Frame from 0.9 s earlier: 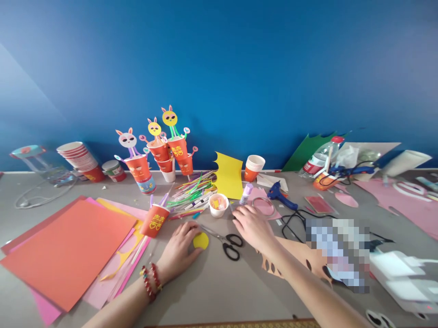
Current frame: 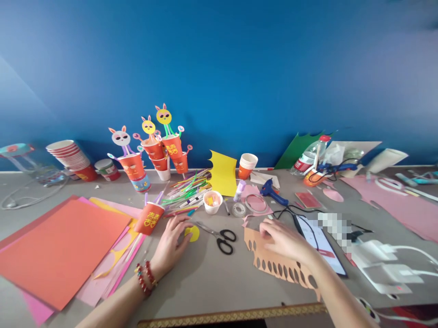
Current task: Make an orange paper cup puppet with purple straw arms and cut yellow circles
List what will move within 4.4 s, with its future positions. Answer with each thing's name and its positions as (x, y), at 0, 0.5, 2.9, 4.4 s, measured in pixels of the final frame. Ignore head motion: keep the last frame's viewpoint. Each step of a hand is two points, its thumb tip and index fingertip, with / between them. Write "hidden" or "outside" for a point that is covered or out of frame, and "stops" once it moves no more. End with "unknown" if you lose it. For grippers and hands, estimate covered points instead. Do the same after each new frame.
pink paper sheet with cutouts: (255, 200) (255, 200) (276, 176) (211, 265)
right hand: (270, 239)/(266, 237) (256, 213)/(253, 215) (300, 179)/(303, 180) (227, 233)/(223, 230)

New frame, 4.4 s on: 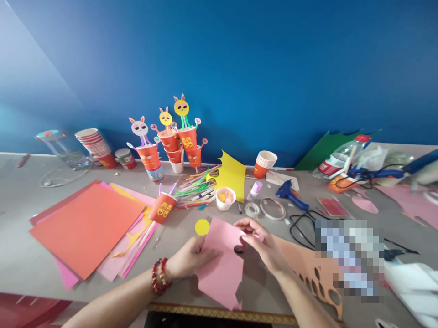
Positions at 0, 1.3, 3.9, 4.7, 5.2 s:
pink paper sheet with cutouts: (223, 262) (272, 230) (267, 232) stops
yellow paper sheet with cutouts: (231, 175) (233, 175) (199, 282) (192, 266) (204, 276)
yellow paper circle: (202, 227) (202, 227) hidden (202, 204) (199, 239)
white pen with black grip: (240, 209) (240, 209) (263, 245) (245, 310) (255, 313)
left hand: (222, 251)/(223, 254) (217, 182)/(215, 184) unknown
right hand: (241, 233)/(237, 229) (282, 219)/(282, 208) (276, 241)/(268, 240) (219, 278)/(207, 268) (228, 283)/(216, 278)

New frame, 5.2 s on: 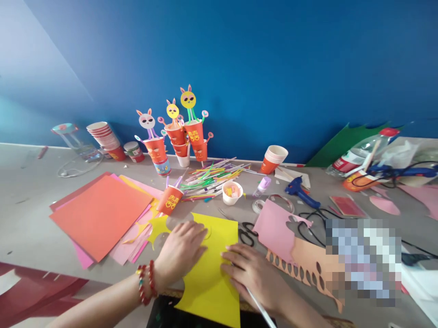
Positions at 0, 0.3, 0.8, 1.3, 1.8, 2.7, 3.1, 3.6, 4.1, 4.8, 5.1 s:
yellow paper sheet with cutouts: (209, 267) (214, 267) (214, 267) (214, 267) (215, 267) (215, 267) (215, 267) (215, 253) (215, 253) (214, 268) (215, 268)
white pen with black grip: (259, 306) (263, 302) (261, 299) (261, 301) (262, 299) (265, 299) (270, 299) (263, 281) (301, 242) (225, 205) (211, 200)
black pen cap: hidden hidden hidden hidden hidden hidden hidden (224, 273) (205, 261) (211, 245) (212, 246)
left hand: (204, 243)/(208, 230) (212, 266)/(212, 233) (213, 265)/(212, 233) (214, 264)/(213, 233) (213, 263)/(214, 232) (213, 263)/(214, 236) (212, 262)/(214, 237) (229, 286)/(223, 270) (204, 258)/(200, 265) (210, 244)/(207, 243) (211, 245)/(206, 242)
right hand: (233, 275)/(221, 269) (237, 274)/(227, 270) (237, 272)/(227, 269) (236, 271)/(227, 269) (235, 272)/(227, 269) (235, 273)/(227, 267) (237, 277)/(228, 264) (231, 265)/(234, 270) (284, 222)/(290, 245) (216, 210)/(214, 212) (203, 210)/(203, 212)

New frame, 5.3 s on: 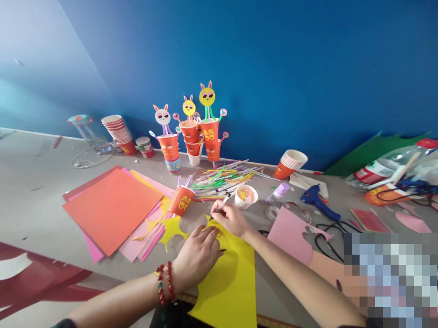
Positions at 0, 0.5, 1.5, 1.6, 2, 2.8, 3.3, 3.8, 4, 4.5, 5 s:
white pen with black grip: (222, 205) (220, 206) (223, 204) (224, 203) (228, 204) (237, 215) (238, 227) (239, 233) (240, 230) (235, 228) (234, 229)
right hand: (214, 214)/(214, 217) (214, 214)/(213, 217) (216, 212)/(215, 215) (217, 212)/(216, 215) (219, 213)/(218, 215) (228, 220)/(227, 222) (230, 227)/(229, 229) (230, 233)/(229, 235) (232, 230)/(231, 233) (224, 233)/(223, 236) (224, 234)/(223, 236)

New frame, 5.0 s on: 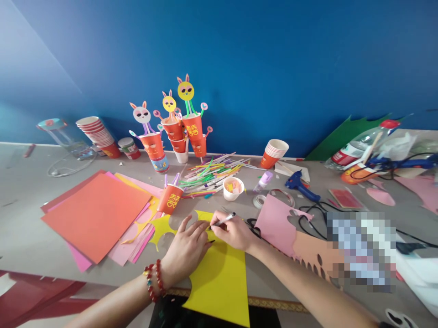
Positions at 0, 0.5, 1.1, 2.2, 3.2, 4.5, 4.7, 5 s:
white pen with black grip: (223, 220) (225, 218) (223, 220) (228, 208) (217, 221) (223, 216) stops
left hand: (209, 240)/(208, 240) (209, 240)/(207, 242) (209, 240)/(207, 242) (209, 239)/(207, 243) (201, 220)/(204, 227) (203, 225)/(206, 229) (208, 237)/(206, 237) (214, 247)/(211, 245)
right hand: (214, 226)/(213, 228) (216, 224)/(215, 226) (216, 226)/(214, 227) (220, 215)/(221, 218) (206, 226)/(207, 227) (214, 213)/(210, 213) stops

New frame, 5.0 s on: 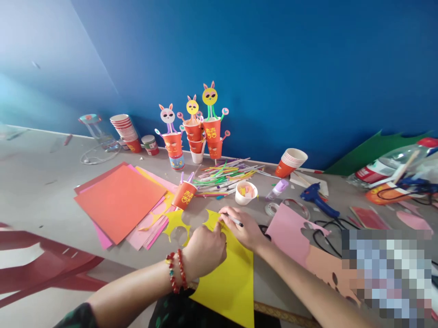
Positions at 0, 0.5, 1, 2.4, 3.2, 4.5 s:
white pen with black grip: (233, 220) (217, 210) (216, 210) (216, 201) (217, 204) (262, 235)
left hand: (223, 246)/(220, 245) (217, 252)/(219, 249) (217, 251)/(217, 250) (221, 251)/(217, 252) (220, 251)/(217, 251) (219, 240)/(214, 238)
right hand: (224, 216)/(220, 216) (214, 217)/(212, 221) (213, 218)/(212, 223) (212, 205)/(213, 211) (211, 209)/(213, 215) (249, 229)/(242, 226)

